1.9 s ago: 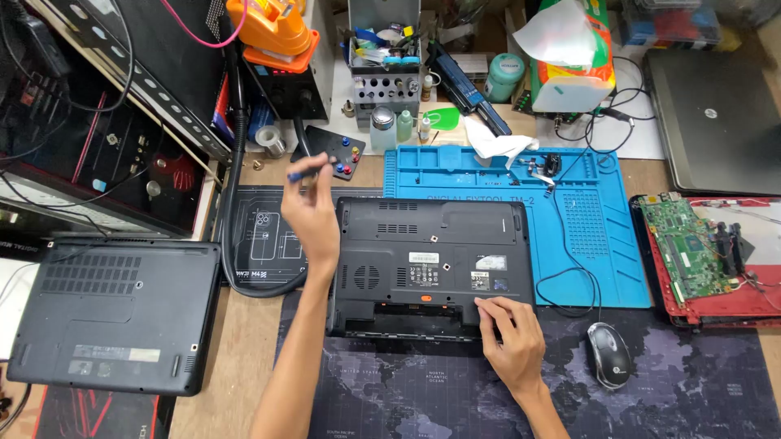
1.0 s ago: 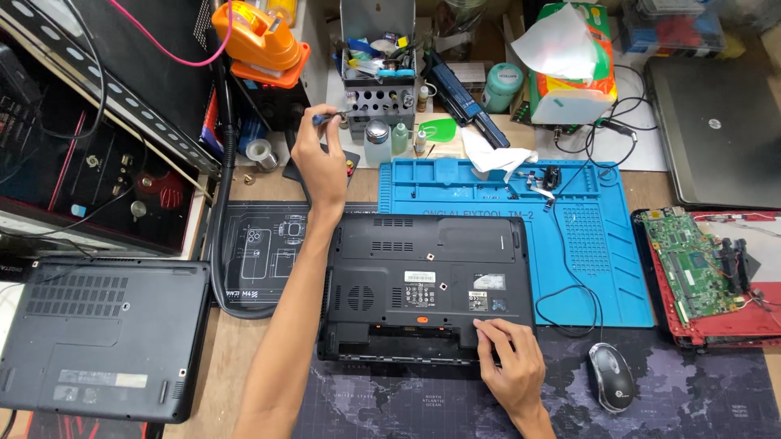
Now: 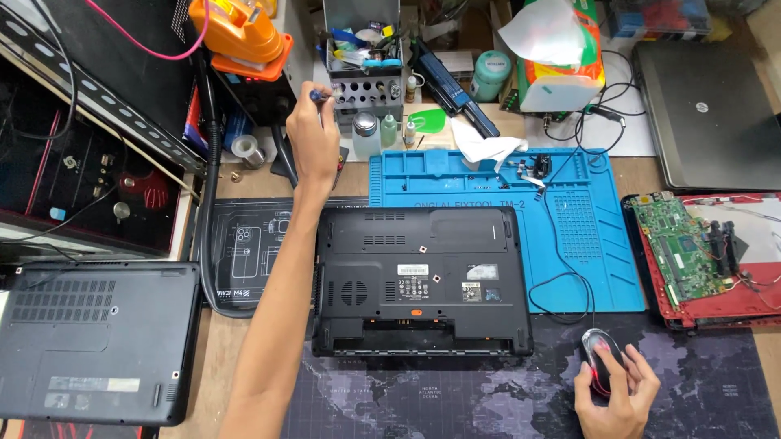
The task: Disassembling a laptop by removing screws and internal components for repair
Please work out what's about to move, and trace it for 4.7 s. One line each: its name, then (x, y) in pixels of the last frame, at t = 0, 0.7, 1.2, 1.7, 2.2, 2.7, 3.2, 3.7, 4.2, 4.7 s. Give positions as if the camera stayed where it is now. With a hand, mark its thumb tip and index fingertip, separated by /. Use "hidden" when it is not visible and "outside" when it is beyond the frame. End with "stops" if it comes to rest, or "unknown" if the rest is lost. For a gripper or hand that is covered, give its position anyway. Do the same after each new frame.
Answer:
black screwdriver with blue cap: (321, 98) (329, 114) stops
thin black tweezers: hidden hidden hidden hidden (353, 207) (440, 359) (437, 321) (423, 282) (412, 295) (433, 297)
left hand: (329, 100)/(330, 98) (350, 111)/(322, 89) (343, 95)/(349, 93) (341, 91)/(348, 94) (323, 189)/(329, 198) (422, 304)/(420, 306) (409, 281)/(411, 272) (401, 253)/(393, 224) (406, 257)/(396, 221) (374, 242)/(393, 218)
right hand: (588, 365)/(600, 348) (579, 368)/(600, 359) (495, 344)/(505, 328) (496, 340)/(505, 325) (497, 342)/(499, 329) (450, 353)/(447, 343) (424, 319)/(409, 314) (422, 286)/(414, 279) (415, 279)/(396, 274) (431, 268)/(409, 261)

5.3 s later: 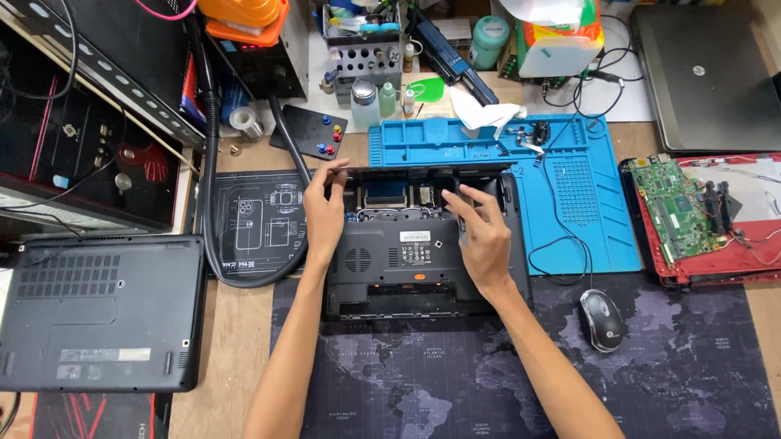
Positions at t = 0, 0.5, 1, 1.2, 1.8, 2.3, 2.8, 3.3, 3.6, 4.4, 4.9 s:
thin black tweezers: (465, 201) (508, 209) (496, 204) (492, 206) (494, 198) (404, 241) (341, 313) hidden hidden hidden (446, 214)
long black laptop access cover with silver lining: (425, 172) (417, 166) (388, 143) (406, 164) (449, 185) (368, 264) (316, 323) (267, 266) (253, 274) (253, 284) (253, 284)
left hand: (340, 176)/(350, 159) (332, 175)/(340, 178) (331, 199)/(331, 197) (372, 238)/(364, 223) (357, 268)/(362, 258) (274, 283)/(273, 263) (258, 287)/(262, 267) (265, 285)/(268, 268) (266, 288)/(271, 269) (280, 283)/(281, 268) (358, 238)/(377, 221)
right hand: (463, 205)/(444, 195) (490, 193)/(477, 189) (488, 202)/(471, 220) (472, 200)/(476, 230) (468, 205)/(484, 227) (386, 275)/(401, 279) (325, 339)/(342, 347) (272, 308)/(278, 298) (257, 324)/(257, 287) (423, 258)/(411, 262) (467, 224)/(455, 212)

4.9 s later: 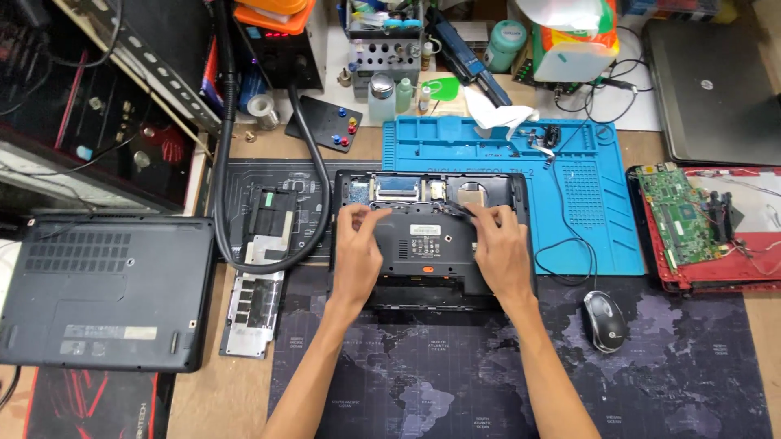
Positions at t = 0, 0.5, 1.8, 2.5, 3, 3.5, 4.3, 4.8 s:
thin black tweezers: (456, 210) (460, 215) (457, 191) (452, 189) (455, 192) (455, 195) (450, 186) (450, 185)
left hand: (370, 229)/(390, 213) (430, 185)/(435, 176) (435, 195)/(440, 189) (435, 193)/(442, 190) (434, 192)/(441, 183) (433, 192)/(439, 188) stops
right hand: (477, 221)/(466, 209) (471, 217)/(466, 210) (474, 193)/(461, 192) (471, 192)/(460, 189) (472, 192)/(462, 190) (469, 193)/(461, 191) (461, 175)/(451, 179) (474, 182)/(467, 188)

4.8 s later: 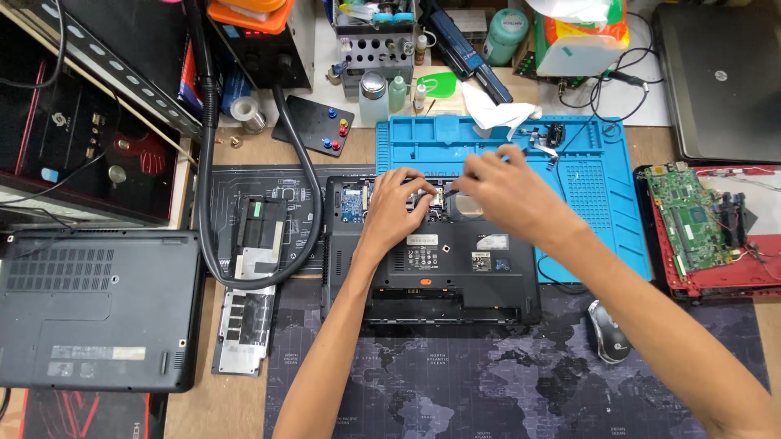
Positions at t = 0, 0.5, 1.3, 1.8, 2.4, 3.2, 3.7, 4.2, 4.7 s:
thin black tweezers: (449, 191) (449, 196) (448, 203) (452, 202) (456, 199) (470, 190) (489, 178) (473, 154) (384, 44)
left hand: (430, 197)/(433, 197) (428, 202)/(433, 202) (433, 206)/(437, 204) (430, 205)/(436, 205) (414, 189)/(430, 188) (349, 183)/(360, 172) (343, 183)/(357, 175) (336, 181)/(350, 174) (331, 181)/(345, 175)
right hand: (475, 189)/(467, 194) (455, 202)/(457, 205) (465, 204)/(461, 203) (467, 210)/(459, 203) (469, 209)/(464, 199) (483, 207)/(471, 184) (501, 205)/(493, 180) (468, 151)/(465, 144) (380, 56)/(379, 58)

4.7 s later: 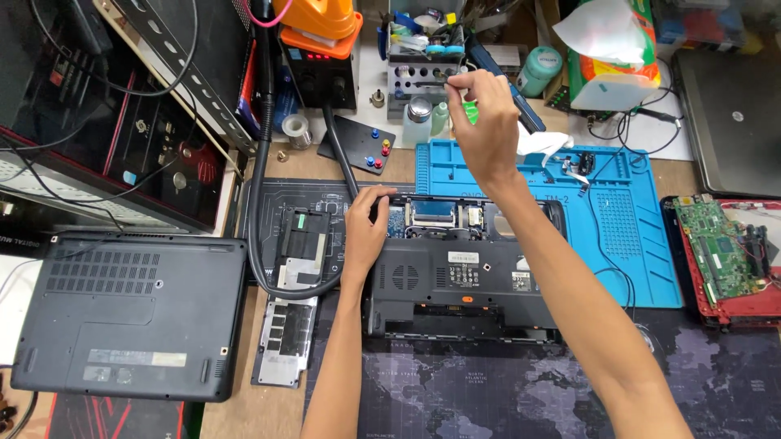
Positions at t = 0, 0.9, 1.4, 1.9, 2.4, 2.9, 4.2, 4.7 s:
black screwdriver with blue cap: (398, 95) (398, 95) (398, 97) (403, 96) (527, 121) (534, 188) (524, 185) (516, 173)
right hand: (450, 86)/(450, 88) (415, 93)/(421, 84) (389, 99)/(407, 95) (395, 94)/(404, 87) (544, 116)/(544, 103) (539, 186)/(560, 174) (528, 181)/(544, 170) (516, 156)/(530, 145)

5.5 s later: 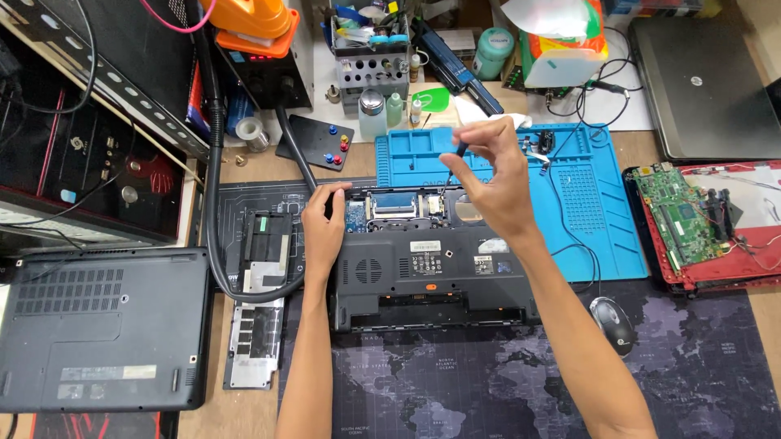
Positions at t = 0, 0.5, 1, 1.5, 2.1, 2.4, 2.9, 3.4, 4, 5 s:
black screwdriver with blue cap: (458, 159) (453, 160) (447, 162) (477, 164) (521, 179) (537, 179) (394, 87) (351, 71) (352, 69) hidden
left hand: (338, 190)/(352, 185) (337, 191)/(351, 184) (337, 190)/(351, 185) (373, 203)/(379, 196) (399, 174)/(397, 174) (399, 164)/(394, 163) (382, 183)/(381, 182) (381, 182)/(377, 182) (382, 181)/(377, 185) (434, 211)/(432, 198)
right hand: (444, 155)/(464, 139) (441, 164)/(453, 143) (451, 150)/(458, 134) (513, 146)/(543, 134) (560, 170)/(590, 167) (570, 170)/(602, 167) (397, 96)/(408, 89) (353, 78)/(359, 73) (365, 75)/(365, 69) (454, 196)/(446, 187)

